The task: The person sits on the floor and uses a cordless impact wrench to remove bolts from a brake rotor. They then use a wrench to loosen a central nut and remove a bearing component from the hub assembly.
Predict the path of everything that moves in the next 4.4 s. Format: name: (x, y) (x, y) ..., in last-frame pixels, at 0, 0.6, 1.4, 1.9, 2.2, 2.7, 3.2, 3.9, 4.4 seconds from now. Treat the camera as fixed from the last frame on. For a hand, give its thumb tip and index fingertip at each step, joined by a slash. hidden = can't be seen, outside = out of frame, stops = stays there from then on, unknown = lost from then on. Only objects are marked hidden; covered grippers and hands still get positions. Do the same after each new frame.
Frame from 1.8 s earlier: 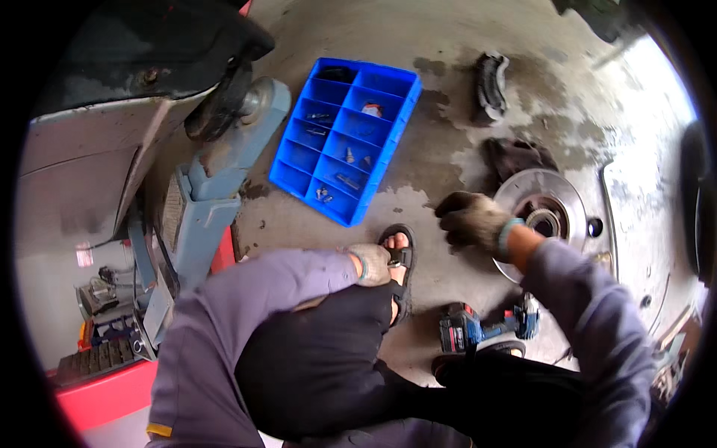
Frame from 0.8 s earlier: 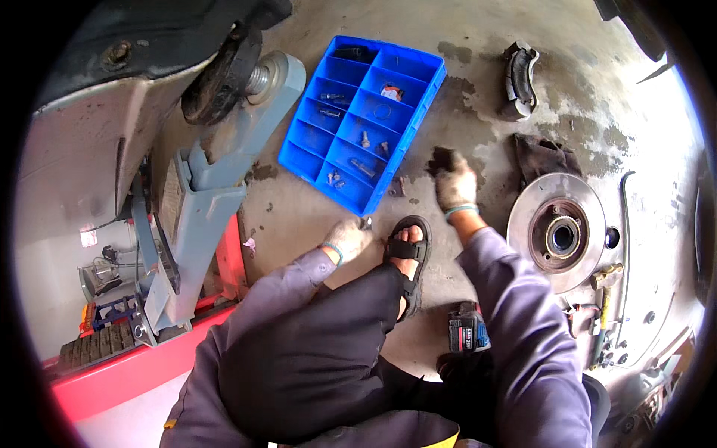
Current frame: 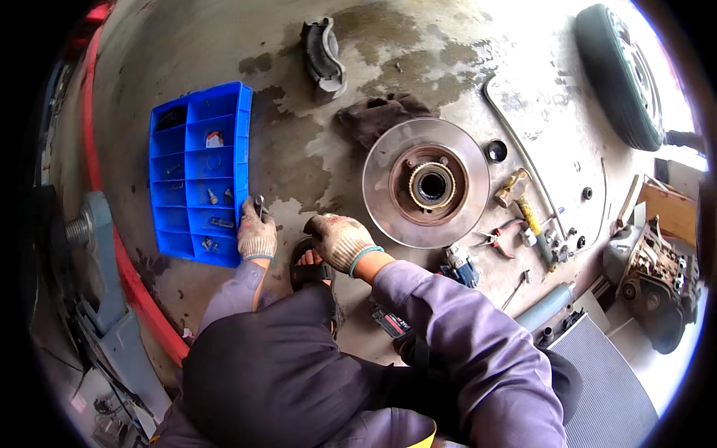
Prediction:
rusty brake rotor with hub: (427, 183) (427, 183) (427, 183) (427, 183) (427, 183) (427, 183) (433, 183) (439, 163) (420, 167)
steel combination wrench: hidden hidden hidden (484, 245) (506, 243) (512, 256) (485, 255) (466, 198) (505, 213)
short metal bolt: (260, 206) (232, 208) hidden hidden hidden hidden hidden hidden hidden
left hand: (266, 212)/(256, 202) (244, 218)/(235, 211) (256, 202)/(259, 196) (431, 250)/(439, 229) (413, 167)/(421, 155) (356, 193)/(360, 187) (360, 187)/(358, 167) (385, 222)/(394, 165) (411, 224)/(437, 203)
right hand: (315, 258)/(313, 227) (430, 261)/(421, 251) (498, 231)/(488, 223) (479, 262)/(468, 256) (498, 257)/(486, 253) (507, 255)/(494, 255) (499, 223)/(480, 226) (468, 175)/(439, 187) (510, 194)/(490, 194)

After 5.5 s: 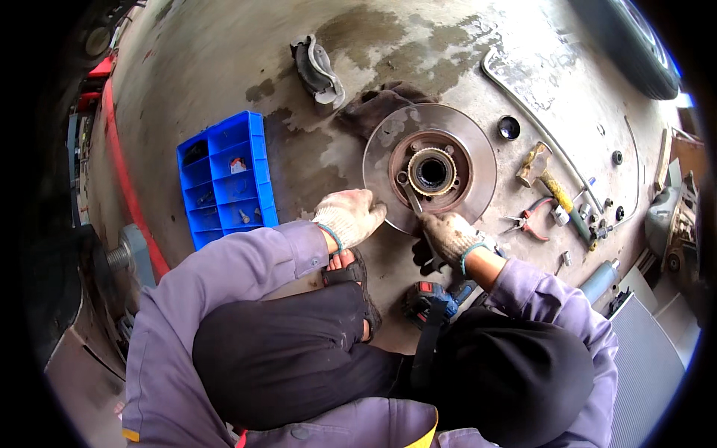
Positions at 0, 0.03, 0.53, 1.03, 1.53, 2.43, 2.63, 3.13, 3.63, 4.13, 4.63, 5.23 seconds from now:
rusty brake rotor with hub: (430, 170) (431, 171) (433, 171) (422, 153) (426, 101) (445, 95) (440, 100) (442, 94) (446, 95) (450, 103) (450, 103) (436, 99)
blue cordless impact wrench: (447, 298) (447, 298) (447, 298) (447, 298) (447, 298) (499, 252) (504, 240) (506, 242) (505, 245) (484, 255) (493, 246) (483, 295)
steel combination wrench: (421, 217) (421, 219) (432, 231) (409, 199) (391, 38) (422, 20) (417, 20) (421, 14) (429, 23) (428, 29) (439, 32) (411, 22)
left hand: (381, 211)/(362, 211) (383, 209)/(362, 210) (399, 215)/(422, 199) (378, 197)/(407, 172) (377, 119)/(392, 101) (416, 98)/(416, 94) (417, 93)/(418, 94) (419, 92)/(417, 93) (415, 99)/(416, 92) (419, 109)/(421, 96) (418, 117)/(425, 113) (395, 113)/(404, 113)
right hand: (422, 215)/(417, 240) (421, 220)/(416, 245) (464, 213)/(456, 230) (469, 161)/(458, 173) (499, 69)/(485, 92) (490, 242)/(480, 226) (491, 223)/(481, 213) (481, 215)/(470, 215) (477, 218)/(465, 219) (456, 226)/(449, 226) (462, 227)/(457, 219) (479, 275)/(467, 272)

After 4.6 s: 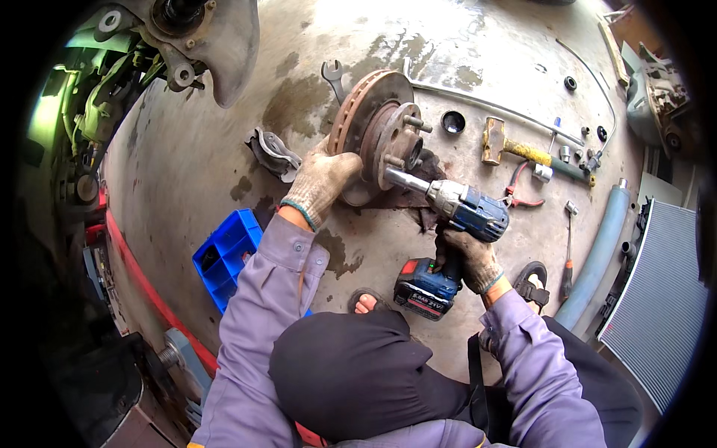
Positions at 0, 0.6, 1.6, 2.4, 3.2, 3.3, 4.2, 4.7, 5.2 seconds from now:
rusty brake rotor with hub: (376, 137) (368, 137) (422, 125) (442, 148) (430, 192) (428, 201) (429, 215) stops
blue cordless impact wrench: (450, 243) (490, 286) (455, 303) stops
steel combination wrench: (336, 83) (314, 86) (372, 96) (476, 128) (460, 206) (460, 224) (458, 274) (458, 243) (457, 210)
left hand: (357, 163)/(363, 156) (341, 168)/(349, 163) (418, 161)/(396, 137) (467, 189)/(445, 163) (425, 240)/(429, 211) (426, 244)/(428, 221) (399, 243)/(394, 222) (402, 228)/(400, 218) (408, 228)/(400, 218)
right hand: (446, 234)/(442, 229) (494, 267)/(483, 270) (344, 296)/(336, 287) (418, 277)/(411, 274) (488, 221)/(486, 199) (485, 242)/(484, 216) (479, 294)/(487, 282) (478, 274)/(482, 258) (474, 247)/(476, 239)

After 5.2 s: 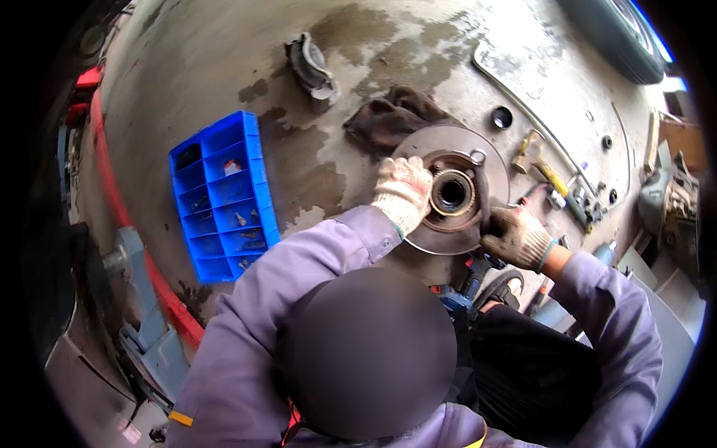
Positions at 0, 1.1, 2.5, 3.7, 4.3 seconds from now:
rusty brake rotor with hub: (449, 190) (450, 191) (399, 176) (374, 162) (358, 158)
steel combination wrench: (484, 198) (496, 178) (452, 158) (275, 209) (260, 187)
left hand: (425, 195)/(419, 182) (405, 237)/(415, 219) (458, 182)/(446, 181) (382, 166)/(383, 162) (353, 136)/(351, 150)
right hand: (488, 239)/(489, 233) (511, 211)/(508, 211) (434, 229)/(459, 207) (368, 209)/(378, 175) (500, 265)/(503, 265)

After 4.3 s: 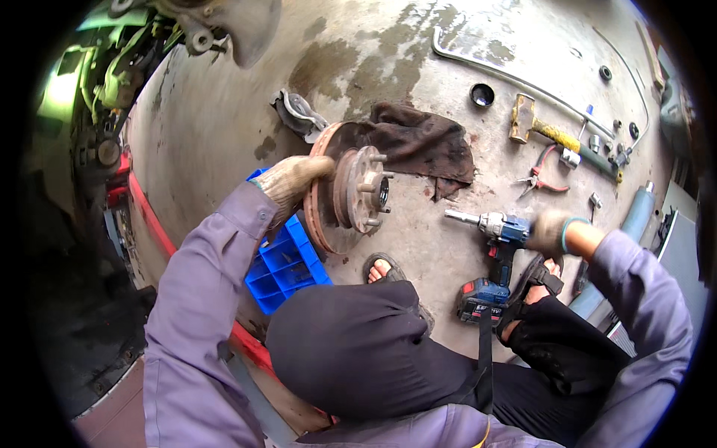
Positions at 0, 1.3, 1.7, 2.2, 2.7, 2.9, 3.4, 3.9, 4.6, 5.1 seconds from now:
rusty brake rotor with hub: (346, 188) (329, 198) (332, 197) (327, 196) (329, 194) (328, 195) (331, 196) stops
blue cordless impact wrench: (499, 263) (429, 222) (435, 218) (432, 225) (433, 221) (431, 221) (435, 221) (435, 218) (437, 220) (439, 227)
left hand: (329, 174)/(335, 185) (304, 195)/(313, 202) (308, 191)/(319, 198) (306, 193)/(315, 199) (307, 189)/(316, 196) (307, 196)/(313, 199) (310, 194)/(319, 195) (309, 191)/(312, 196) (313, 190)/(314, 193) (317, 196)/(319, 199)
right hand: (526, 244)/(532, 243) (414, 218)/(415, 220) (418, 236)/(415, 221) (417, 243)/(416, 234) (415, 237)/(416, 227) (419, 237)/(415, 226) (419, 236)/(415, 225) (420, 236)/(418, 224) (419, 236)/(418, 227) (425, 243)/(421, 230)

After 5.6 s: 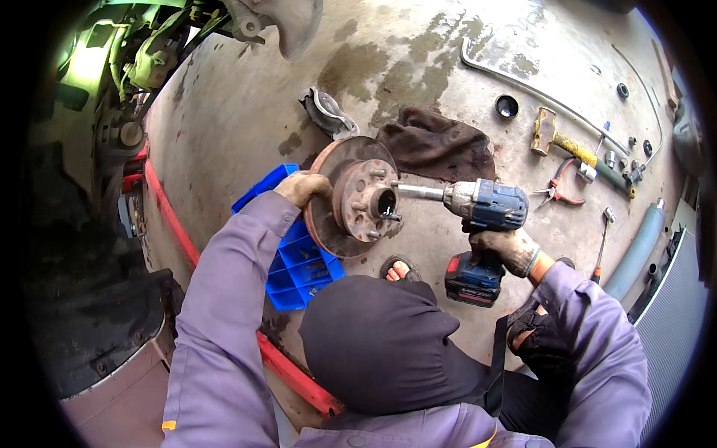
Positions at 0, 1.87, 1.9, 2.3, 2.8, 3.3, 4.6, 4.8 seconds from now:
rusty brake rotor with hub: (353, 198) (370, 207) (370, 207) (373, 210) (370, 211) (391, 211) (431, 224) (424, 226)
blue cordless impact wrench: (485, 233) (468, 226) (473, 222) (468, 231) (472, 226) (538, 235) stops
steel combination wrench: hidden (314, 251) (314, 250) hidden hidden hidden (374, 278) (366, 284)
left hand: (329, 193)/(331, 196) (344, 205)/(350, 206) (344, 207)/(351, 206) (349, 220)/(354, 216) (347, 216)/(352, 213) (386, 220)/(380, 215) (440, 281)/(446, 256) (428, 274)/(434, 262)
right hand: (474, 245)/(468, 229) (455, 241)/(451, 223) (459, 238)/(454, 223) (457, 244)/(452, 233) (463, 242)/(456, 230) (532, 224)/(529, 225) (472, 212)/(475, 212) (467, 201)/(484, 198)

